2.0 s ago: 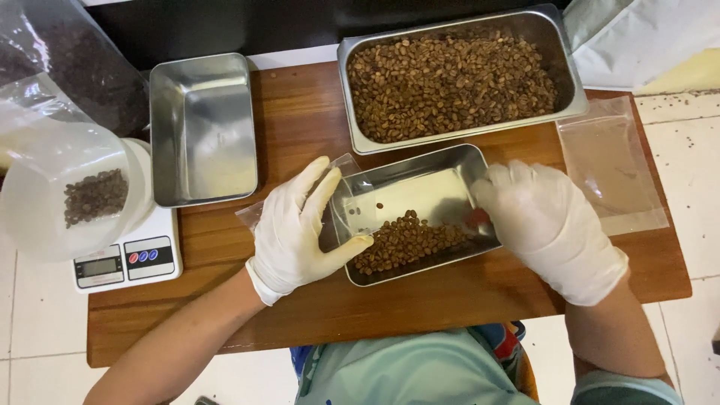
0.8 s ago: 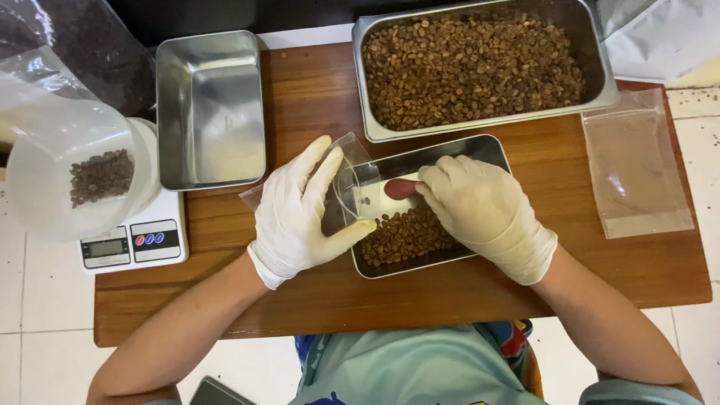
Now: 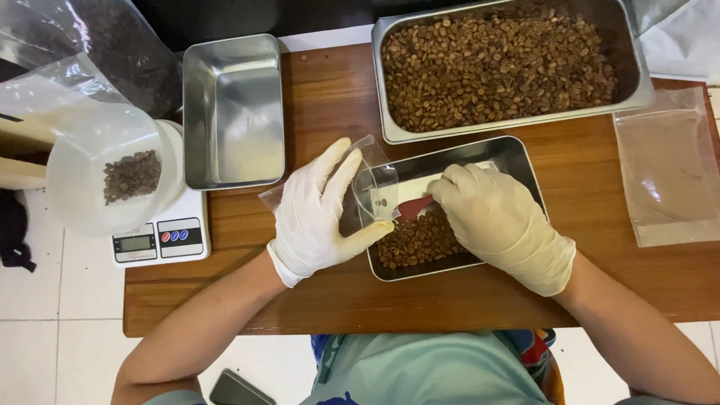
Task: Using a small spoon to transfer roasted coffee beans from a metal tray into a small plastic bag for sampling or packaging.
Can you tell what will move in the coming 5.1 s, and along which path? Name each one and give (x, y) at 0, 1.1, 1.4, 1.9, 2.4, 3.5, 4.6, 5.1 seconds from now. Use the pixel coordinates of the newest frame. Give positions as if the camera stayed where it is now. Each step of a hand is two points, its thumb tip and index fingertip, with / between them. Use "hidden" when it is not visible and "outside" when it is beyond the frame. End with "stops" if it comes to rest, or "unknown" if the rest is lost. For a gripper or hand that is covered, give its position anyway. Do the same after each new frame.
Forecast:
small red spoon: (421, 205) (429, 159) (411, 187) (404, 211) (410, 209) (411, 168) (409, 209) (413, 208)
right hand: (454, 191)/(446, 199) (461, 172)/(452, 142) (456, 198)/(424, 175) (424, 205)/(416, 208) (442, 202)/(426, 198) (453, 179)/(431, 159) (429, 203)/(429, 206) (439, 196)/(435, 209)

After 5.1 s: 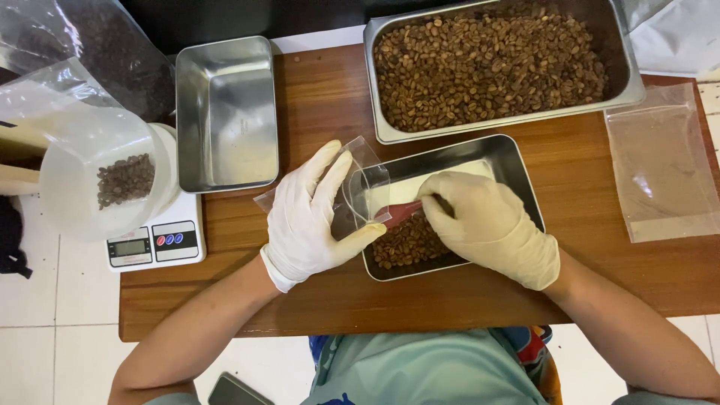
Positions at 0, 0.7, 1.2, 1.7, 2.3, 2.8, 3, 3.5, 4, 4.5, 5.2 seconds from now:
small red spoon: (407, 210) (431, 154) (398, 214) (408, 200) (425, 168) (447, 181) (444, 191) (437, 190) (418, 171) (451, 186) (442, 184)
small clear plastic bag: (335, 189) (335, 193) (333, 193) (335, 192) (335, 196) (335, 192) (334, 192) (334, 193) (334, 204) (336, 195) (337, 197)
left hand: (387, 218)/(348, 156) (382, 223)/(347, 162) (381, 222)/(344, 161) (384, 223)/(347, 160) (387, 227)/(351, 164) (384, 224)/(348, 160) (384, 225)/(348, 160) (384, 225)/(348, 162) (385, 235)/(350, 172) (385, 227)/(351, 164) (392, 228)/(359, 166)
right hand: (432, 198)/(429, 211) (478, 163)/(463, 148) (417, 203)/(424, 210) (433, 187)/(437, 196) (463, 166)/(455, 169) (488, 169)/(477, 181) (431, 196)/(476, 197) (489, 176)/(477, 186) (482, 174)/(455, 164) (491, 171)/(483, 187) (477, 162)/(476, 177)

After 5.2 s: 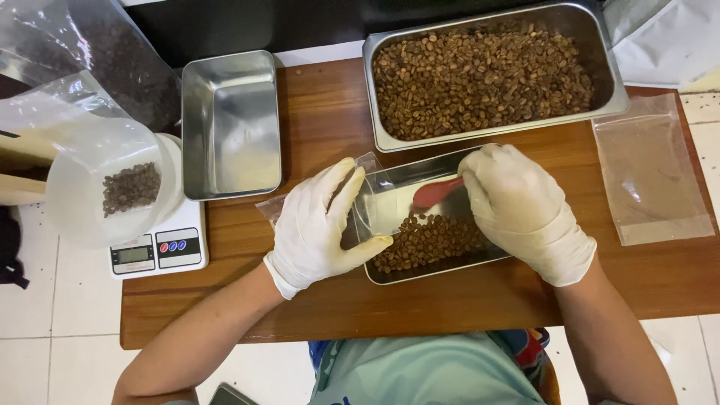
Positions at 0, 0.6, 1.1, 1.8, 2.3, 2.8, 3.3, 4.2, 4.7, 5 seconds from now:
small red spoon: (440, 190) (432, 193) (435, 201) (417, 187) (429, 198) (426, 204) (432, 191) (430, 193) (428, 203) (432, 186)
right hand: (473, 169)/(472, 183) (465, 181)/(457, 188) (473, 188)/(464, 195) (452, 184)/(443, 180) (455, 184)/(463, 200) (460, 189)/(454, 203) (466, 179)/(469, 196) (469, 182)/(458, 192) (468, 191)/(458, 200) (468, 174)/(463, 185)

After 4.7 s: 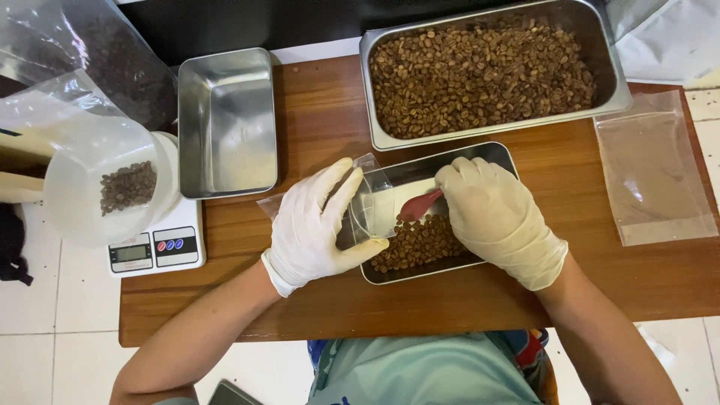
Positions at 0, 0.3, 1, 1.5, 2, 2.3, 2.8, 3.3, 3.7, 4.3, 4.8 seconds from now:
small red spoon: (425, 202) (430, 185) (435, 165) (416, 206) (428, 187) (401, 191) (425, 204) (424, 208) (424, 215) (413, 190) (437, 199)
right hand: (466, 190)/(456, 199) (465, 173)/(461, 184) (476, 158)/(467, 155) (437, 189)/(437, 194) (462, 173)/(458, 184) (432, 187)/(427, 182) (444, 183)/(450, 192) (452, 188)/(446, 200) (437, 194)/(441, 198) (448, 177)/(440, 174) (454, 201)/(476, 203)

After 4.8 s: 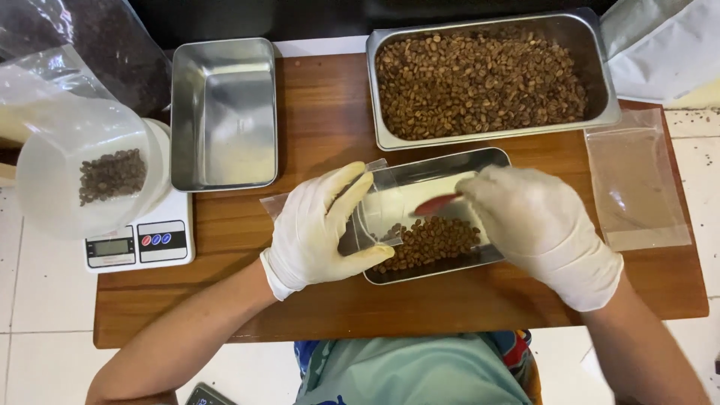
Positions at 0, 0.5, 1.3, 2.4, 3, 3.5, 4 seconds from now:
small red spoon: (440, 201) (464, 196) (447, 212) (484, 201) (453, 173) (428, 158) (434, 207)
small clear plastic bag: (345, 207) (358, 208) (358, 200) (349, 190) (352, 195) (357, 201) (357, 199)
left hand: (394, 245)/(368, 181) (405, 251)/(387, 173) (412, 238)/(375, 153) (399, 225)/(369, 147) (401, 222)/(373, 153) (410, 238)/(376, 165) (408, 232)/(376, 160)
right hand: (457, 204)/(478, 206) (437, 205)/(518, 209) (489, 209)/(481, 217) (485, 209)/(483, 230) (498, 150)/(498, 165) (462, 148)/(476, 162) (443, 201)/(466, 201)

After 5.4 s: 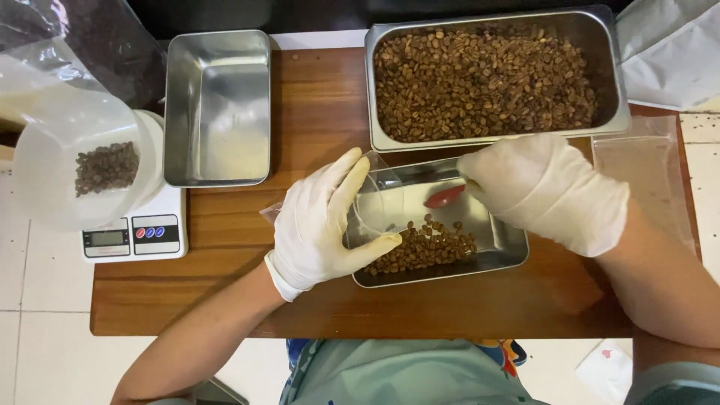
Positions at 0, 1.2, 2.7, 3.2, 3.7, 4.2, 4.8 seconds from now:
small red spoon: (450, 195) (443, 175) (422, 223) (423, 181) (437, 183) (407, 211) (420, 197)
right hand: (482, 178)/(492, 186) (484, 155)/(501, 172) (447, 199)/(463, 211) (464, 170)/(490, 196) (486, 191)/(506, 209) (424, 207)/(447, 201) (448, 174)/(458, 195)

